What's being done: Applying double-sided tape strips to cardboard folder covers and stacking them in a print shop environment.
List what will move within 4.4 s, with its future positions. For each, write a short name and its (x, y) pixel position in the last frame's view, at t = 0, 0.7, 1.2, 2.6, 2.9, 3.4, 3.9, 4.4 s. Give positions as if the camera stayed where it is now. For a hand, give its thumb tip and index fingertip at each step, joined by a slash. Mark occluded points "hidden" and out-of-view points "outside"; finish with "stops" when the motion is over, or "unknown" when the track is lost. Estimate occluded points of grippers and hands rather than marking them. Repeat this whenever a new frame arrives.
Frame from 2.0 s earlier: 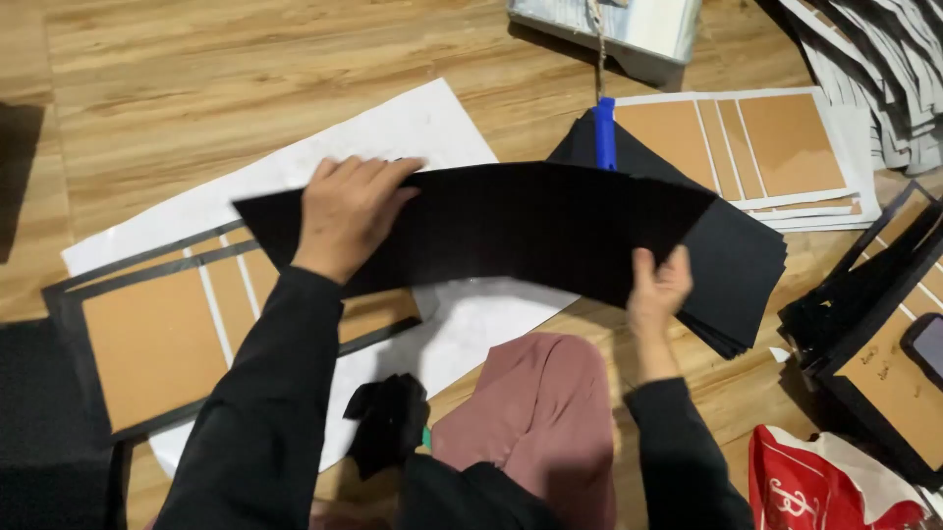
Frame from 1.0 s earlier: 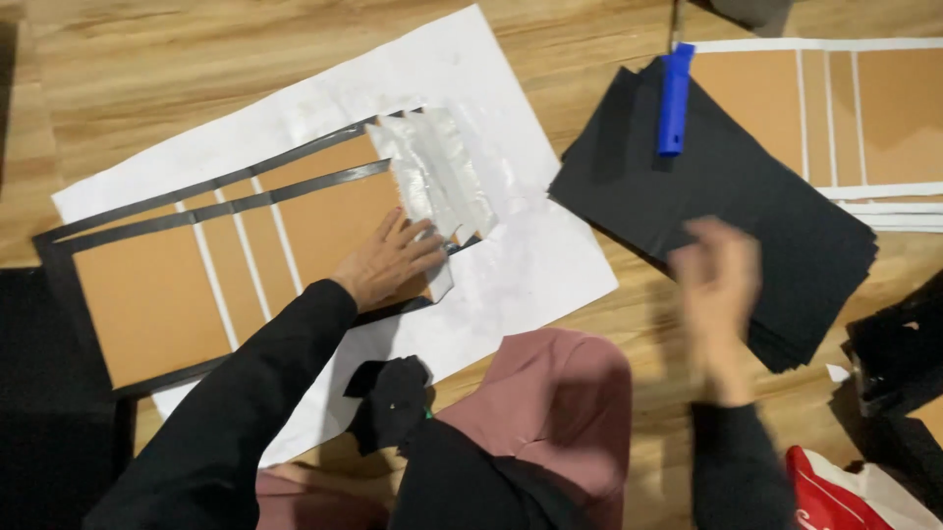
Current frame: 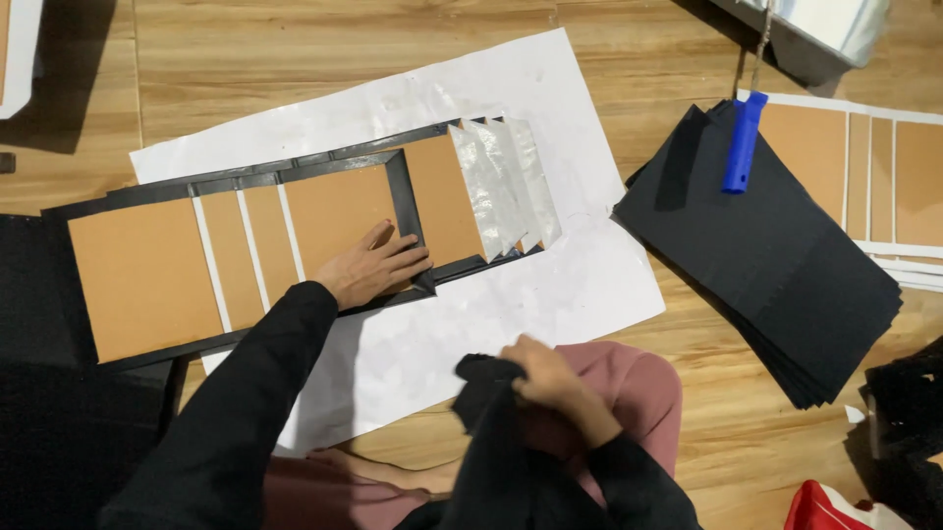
black-edged cardboard folder cover: (248, 259) (228, 257) (224, 271) (144, 281) stops
small green lighter: (493, 426) (493, 426) (494, 391) (394, 476) (478, 402) (352, 172) (365, 286) (358, 219)
black wiping cloth: (486, 390) (406, 509) (459, 412) (390, 459) (386, 408) stops
left hand: (390, 275)/(428, 261) (393, 275)/(405, 265) (387, 287)/(397, 277) (390, 275)/(400, 268) (379, 298)/(391, 269) (381, 282)/(380, 268) (366, 264)/(379, 240) (346, 265)/(338, 225)
right hand: (515, 382)/(499, 360) (418, 495)/(411, 500) (502, 399)/(499, 375) (386, 491)/(408, 447) (492, 401)/(489, 387) (370, 185)/(369, 170) (388, 293)/(383, 281) (375, 226)/(375, 218)

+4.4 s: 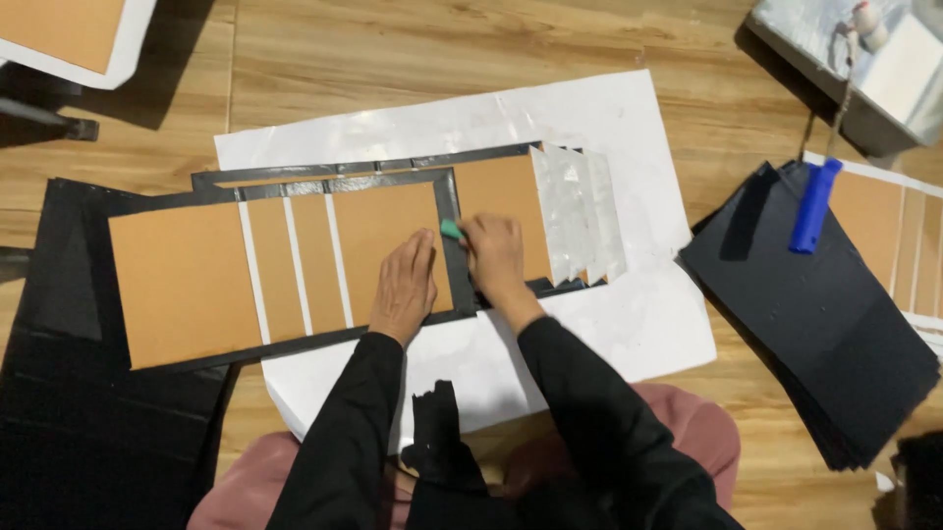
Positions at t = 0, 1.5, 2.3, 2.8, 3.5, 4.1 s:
black-edged cardboard folder cover: (376, 171) (403, 229) (355, 179) stops
small green lighter: (451, 230) (611, 302) (513, 171) (520, 253) (514, 196) (520, 331)
left hand: (426, 273)/(432, 233) (534, 262)/(547, 260) (510, 288)/(523, 262) (495, 270)/(502, 249) (495, 272)/(503, 250) (487, 260)/(497, 246)
right hand: (459, 237)/(459, 230) (603, 307)/(615, 288) (512, 187)/(516, 172) (525, 266)/(530, 263) (515, 209)/(521, 198) (523, 335)/(520, 321)

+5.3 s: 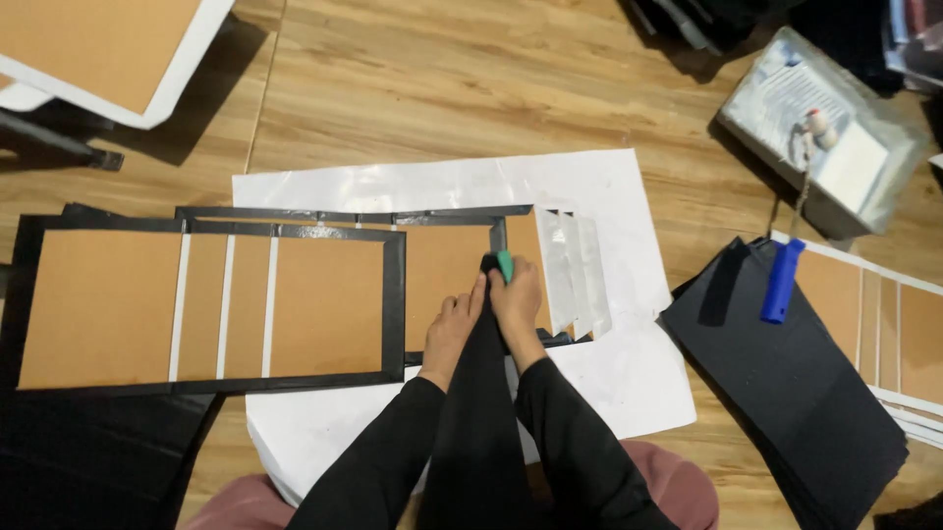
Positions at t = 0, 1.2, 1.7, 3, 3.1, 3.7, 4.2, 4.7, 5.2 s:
black-edged cardboard folder cover: (357, 222) (357, 222) (357, 222) (261, 322) (251, 319) (225, 319) stops
black-edged cardboard folder cover: hidden hidden hidden (453, 281) (453, 281) (425, 286) (426, 283) (422, 288) (419, 287)
small green lighter: (504, 265) outside (557, 498) (540, 340) (574, 365) (623, 364) (621, 361) stops
left hand: (465, 314)/(477, 282) outside/(510, 509) outside (461, 359)/(469, 340) (442, 353)/(449, 335) (576, 311)/(584, 302) (534, 319)/(558, 305) (527, 327)/(548, 305) (528, 321)/(548, 290)
right hand: (494, 274)/(509, 268) outside (536, 511)/(545, 507) (513, 335)/(522, 323) (553, 359)/(556, 346) (616, 347)/(614, 339) (615, 344)/(612, 336) (627, 352)/(620, 334) (627, 351)/(630, 333)

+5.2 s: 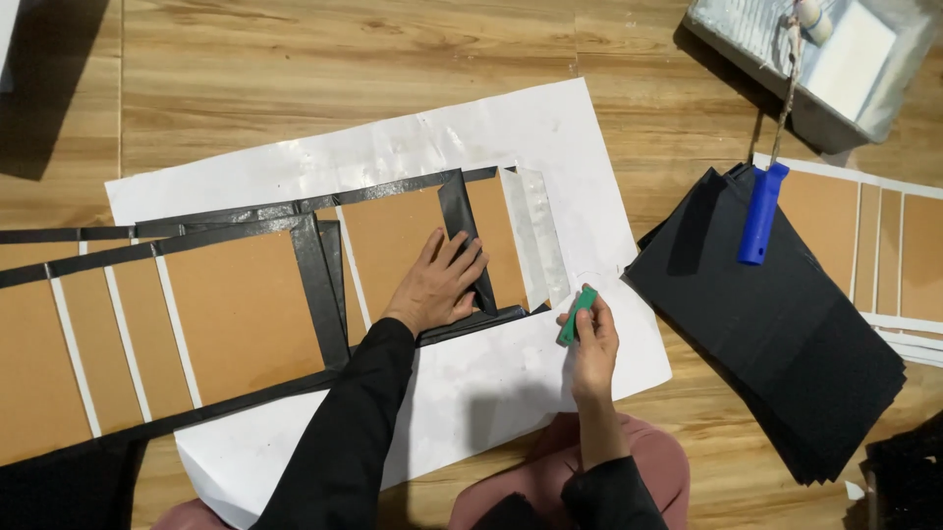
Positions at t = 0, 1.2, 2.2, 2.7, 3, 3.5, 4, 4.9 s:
small green lighter: (576, 315) (472, 289) (463, 323) (356, 518) outside outside (453, 513) (484, 147)
black wiping cloth: hidden hidden hidden hidden hidden hidden (434, 479) (468, 159)
left hand: (471, 293)/(488, 256) (448, 283)/(441, 272) (434, 274)/(449, 241) (330, 427)/(304, 389) (227, 470)/(174, 448) (227, 440)/(203, 424) (269, 431)/(255, 411) (450, 343)/(463, 306)
right hand: (582, 313)/(586, 291) (475, 298)/(474, 288) (466, 330)/(465, 317) (364, 518)/(354, 509) outside outside outside/(415, 506) (470, 157)/(478, 131)

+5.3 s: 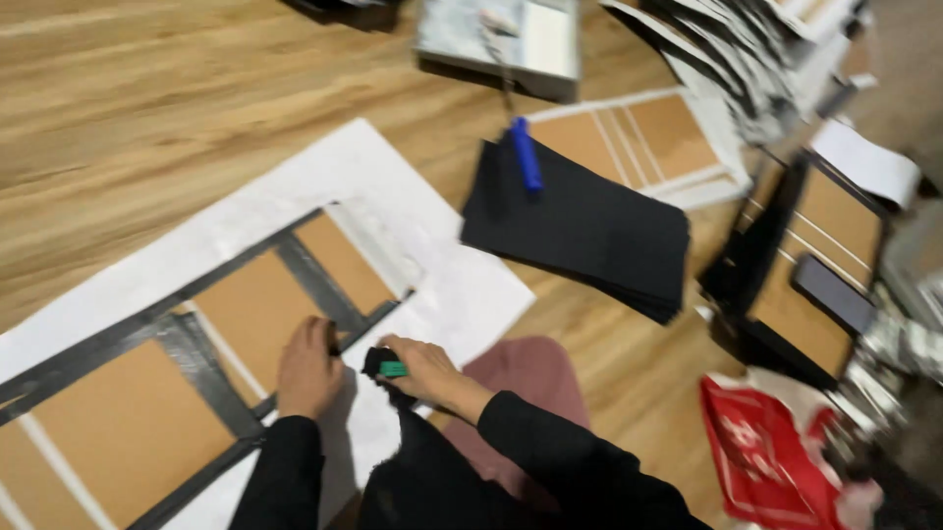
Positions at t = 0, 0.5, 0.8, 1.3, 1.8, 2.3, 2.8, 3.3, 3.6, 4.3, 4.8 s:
black-edged cardboard folder cover: outside outside outside outside outside outside (119, 324) (121, 319) (126, 315) (113, 312) (134, 421)
black-edged cardboard folder cover: (37, 464) (37, 464) (37, 464) (20, 512) (15, 515) (9, 511) (187, 391) (182, 388) (189, 382) (180, 384) (145, 423)
black-edged cardboard folder cover: (221, 353) (221, 353) (221, 353) (221, 353) (221, 353) (221, 353) (221, 353) (169, 295) (164, 296) (165, 286) (124, 418)
small green lighter: (393, 368) (419, 357) (356, 311) (254, 378) (246, 378) (239, 376) (343, 282) (335, 278) (331, 276) (348, 269) (349, 288)
black wiping cloth: (383, 371) (441, 422) stops
left hand: (336, 360)/(331, 323) (305, 392)/(297, 353) outside outside outside outside (18, 500)/outside (16, 478)/outside (20, 473)/outside outside outside
right hand: (382, 383)/(380, 349) (410, 367)/(407, 351) (336, 323)/(338, 317) (232, 392)/(263, 385) (230, 404)/(255, 392) (216, 406)/(240, 386) (330, 298)/(344, 276) (322, 300)/(347, 276) (313, 302)/(343, 278) (326, 285)/(342, 263) (320, 299)/(322, 272)

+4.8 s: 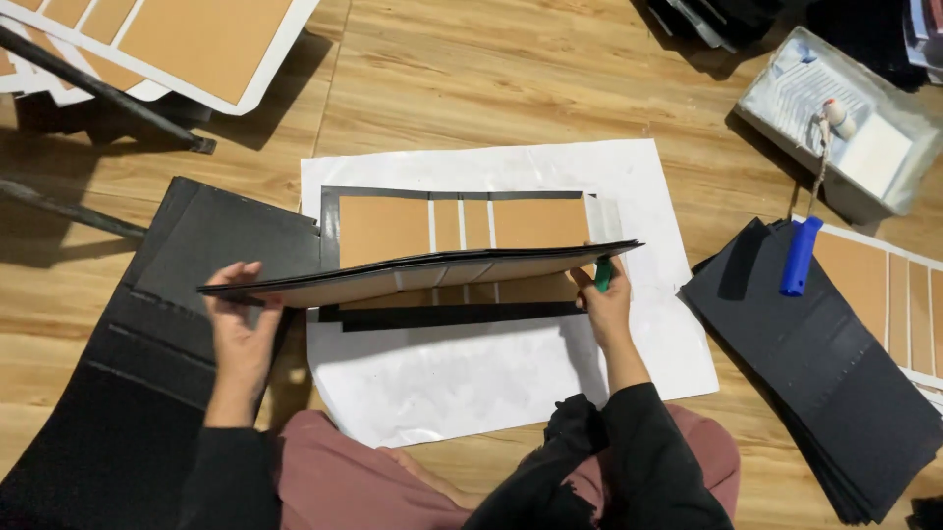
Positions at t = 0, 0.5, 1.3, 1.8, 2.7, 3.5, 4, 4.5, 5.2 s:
black-edged cardboard folder cover: (427, 268) (443, 243) (42, 382) (307, 341) (856, 405) (816, 374) stops
black-edged cardboard folder cover: (427, 274) (443, 250) (36, 390) (306, 346) (850, 409) (801, 380) stops
black-edged cardboard folder cover: (427, 262) (443, 238) (19, 387) (305, 339) (865, 402) (845, 364) stops
small green lighter: (603, 274) (652, 266) (317, 218) (634, 286) outside (877, 520) (803, 416) (554, 353) (579, 350)
left hand: (283, 297)/(242, 270) (274, 302)/(260, 285) unknown
right hand: (574, 267)/(589, 248) (614, 251)/(647, 219) (296, 182)/(338, 201) (635, 257)/(619, 248) outside (885, 528)/(898, 527) (762, 417)/(781, 399) (543, 327)/(540, 337) (565, 328)/(563, 326)

